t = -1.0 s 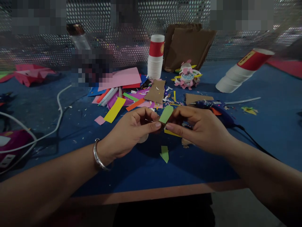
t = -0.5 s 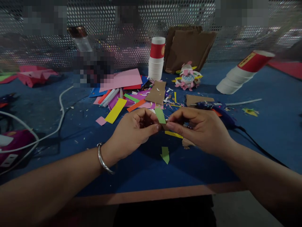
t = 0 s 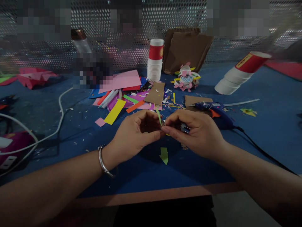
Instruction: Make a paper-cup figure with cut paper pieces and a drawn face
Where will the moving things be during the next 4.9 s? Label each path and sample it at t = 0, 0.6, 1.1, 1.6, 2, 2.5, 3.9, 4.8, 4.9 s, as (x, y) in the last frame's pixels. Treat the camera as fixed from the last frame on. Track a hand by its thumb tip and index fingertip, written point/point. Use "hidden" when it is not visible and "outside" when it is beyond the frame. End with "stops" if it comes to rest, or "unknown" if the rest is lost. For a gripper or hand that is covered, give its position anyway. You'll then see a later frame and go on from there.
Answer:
cardboard strip with rounded green paper head: (160, 120) (146, 118) (147, 120) (147, 118) (149, 121) (150, 123) (147, 120) (150, 121) (150, 121)
blue hot glue gun: (217, 112) (217, 112) (217, 112) (211, 113) (202, 113) (199, 115) (201, 112) (219, 109) (218, 109)
left hand: (169, 136)/(160, 123) (160, 126)/(152, 117) (161, 122)/(152, 119) (158, 114)/(155, 120) (162, 121)/(157, 126) (162, 122)/(158, 129) (159, 118)/(156, 124) (157, 116)/(150, 120) (157, 116)/(150, 120)
right hand: (163, 128)/(165, 129) (203, 118)/(204, 116) (211, 119)/(224, 111) unknown

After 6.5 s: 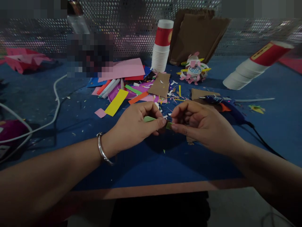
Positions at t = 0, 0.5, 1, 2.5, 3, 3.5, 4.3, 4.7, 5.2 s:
cardboard strip with rounded green paper head: (153, 120) (155, 123) (161, 124) (164, 114) (152, 105) (161, 115) (160, 120) (162, 121) (163, 124)
pointed green paper piece: (169, 125) (170, 127) hidden hidden hidden (164, 133) (166, 138) (168, 140) (168, 142)
blue marker pen: hidden hidden hidden hidden (192, 109) (197, 94) (221, 115) (220, 138) (217, 140)
left hand: (170, 124)/(162, 122) (174, 125)/(164, 125) (176, 132)/(167, 125) (173, 114)/(155, 99) (154, 104)/(149, 96) (163, 112)/(162, 108) (168, 113)/(169, 117) (171, 120)/(168, 129) (168, 123)/(167, 133)
right hand: (168, 127)/(173, 119) (170, 130)/(171, 120) (172, 128)/(172, 120) (176, 122)/(174, 122) (198, 113)/(199, 112) (202, 106)/(191, 100) (190, 111)/(192, 105) (186, 127)/(185, 128) (185, 128)/(183, 131)

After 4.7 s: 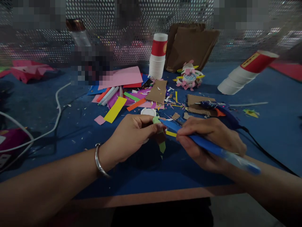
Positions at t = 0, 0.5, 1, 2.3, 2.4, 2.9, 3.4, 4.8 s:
pointed green paper piece: (162, 147) (163, 149) (162, 150) (164, 154) (164, 155) (163, 153) (164, 154) (165, 156)
blue marker pen: (209, 146) (206, 147) (205, 149) (208, 153) (208, 153) (211, 153) (211, 154) (209, 153)
left hand: (166, 127)/(164, 136) (164, 130)/(163, 139) (165, 132)/(166, 139) (165, 134)/(165, 143) (164, 135)/(165, 143) (166, 132)/(166, 142) (164, 135)/(165, 142) (166, 133)/(169, 140)
right hand: (179, 135)/(178, 135) (179, 136)/(177, 138) (178, 136)/(175, 140) (180, 137)/(178, 144) (181, 138)/(178, 144) (182, 138)/(180, 142) (182, 139)/(179, 145) (182, 137)/(179, 141)

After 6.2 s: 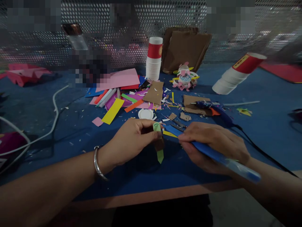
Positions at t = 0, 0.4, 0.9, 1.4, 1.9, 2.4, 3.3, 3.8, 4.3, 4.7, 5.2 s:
cardboard strip with rounded green paper head: (158, 134) (159, 136) (159, 136) (160, 136) (160, 138) (155, 132) (153, 121) (153, 117) (148, 126) (146, 125) (146, 123)
pointed green paper piece: (160, 156) (161, 158) (161, 159) (162, 160) (162, 161) (158, 151) (166, 131) (165, 125) (160, 132) (159, 131) (158, 130)
blue marker pen: (210, 153) (206, 155) (206, 157) (208, 160) (205, 159) (200, 126) hidden hidden hidden hidden hidden
white paper cup bottom: hidden hidden hidden hidden hidden hidden hidden (138, 135) (143, 132) (141, 129) (143, 127)
left hand: (164, 134)/(164, 144) (164, 137)/(167, 142) (164, 138)/(168, 143) (163, 137)/(165, 145) (164, 139)/(170, 144) (162, 128)/(162, 122) (156, 121)/(150, 107) (141, 145)/(140, 122) (150, 141)/(145, 124) (152, 139)/(144, 119) (155, 138)/(146, 116)
right hand: (183, 140)/(179, 143) (180, 142)/(177, 145) (182, 142)/(178, 145) (184, 145)/(178, 152) (183, 145)/(177, 151) (190, 125)/(184, 119) (162, 132)/(161, 125) (159, 126)/(159, 118) (154, 134)/(153, 127) (155, 134)/(151, 124) (158, 129)/(152, 119)

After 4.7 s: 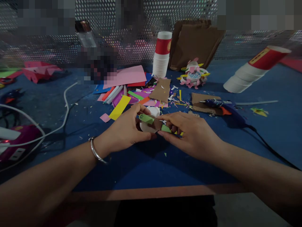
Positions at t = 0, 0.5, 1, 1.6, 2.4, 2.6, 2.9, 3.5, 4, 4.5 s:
cardboard strip with rounded green paper head: (153, 122) (153, 121) (151, 121) (152, 120) (120, 90) (125, 94) (134, 101) (138, 103) (138, 102) (136, 101)
pointed green paper piece: (166, 129) (165, 128) (165, 128) (165, 128) (137, 97) (140, 101) (149, 110) (151, 115) (150, 112) (147, 112)
blue marker pen: hidden hidden hidden hidden (198, 130) (198, 130) (198, 130) (193, 120) (191, 120) (190, 120)
white paper cup bottom: (148, 126) (150, 124) (156, 123) (158, 121) (126, 93) (129, 97) (139, 104) (144, 108) (142, 106) (140, 105)
left hand: (158, 136)/(151, 116) (162, 135)/(153, 113) (166, 129)/(153, 110) (164, 127)/(154, 112) (131, 96)/(128, 93) (134, 99)/(132, 96) (143, 105)/(143, 101) (147, 109)/(146, 105) (147, 107)/(145, 103) (144, 106)/(142, 101)
right hand: (161, 131)/(157, 122) (165, 126)/(160, 116) (162, 127)/(162, 118) (164, 126)/(163, 118) (203, 87)/(202, 87) (205, 87)/(204, 89) (188, 117)/(192, 117) (195, 118)/(194, 117) (194, 124)/(200, 128) (192, 124)/(199, 128)

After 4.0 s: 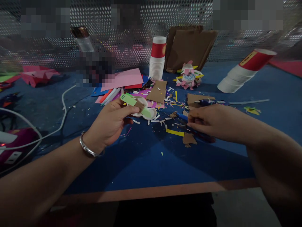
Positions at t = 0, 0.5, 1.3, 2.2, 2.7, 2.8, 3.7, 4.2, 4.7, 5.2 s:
cardboard strip with rounded green paper head: (134, 103) (133, 102) (135, 103) (128, 97) (113, 90) (115, 90) (125, 98) (139, 110) (139, 111) (144, 109)
pointed green paper piece: (146, 112) (144, 113) (146, 114) (140, 106) (129, 98) (131, 98) (138, 107) hidden hidden hidden
blue marker pen: (186, 119) (186, 119) (182, 116) hidden hidden hidden hidden (178, 115) stops
white paper cup bottom: (139, 107) (136, 106) (140, 107) (133, 100) (118, 93) (119, 93) (131, 101) (145, 111) (147, 114) (149, 117)
white paper cup bottom: (151, 113) (151, 113) (151, 113) (151, 113) (140, 118) (143, 126) (155, 108) (152, 112) (152, 112) (155, 110)
left hand: (143, 107)/(142, 104) (140, 106)/(138, 102) (142, 109)/(141, 105) (136, 101)/(132, 99) (124, 93)/(116, 93) (125, 94)/(118, 93) (135, 103)/(133, 100) (152, 118)/(147, 111) (155, 118)/(153, 115) (151, 113)/(154, 118)
right hand: (189, 123)/(196, 127) (188, 123)/(195, 127) (185, 123)/(189, 126) (167, 116)/(167, 118) (145, 119)/(146, 122) (145, 121)/(151, 125) (153, 116)/(156, 103) (152, 122)/(152, 106) (152, 122)/(152, 108) (155, 119)/(156, 105)

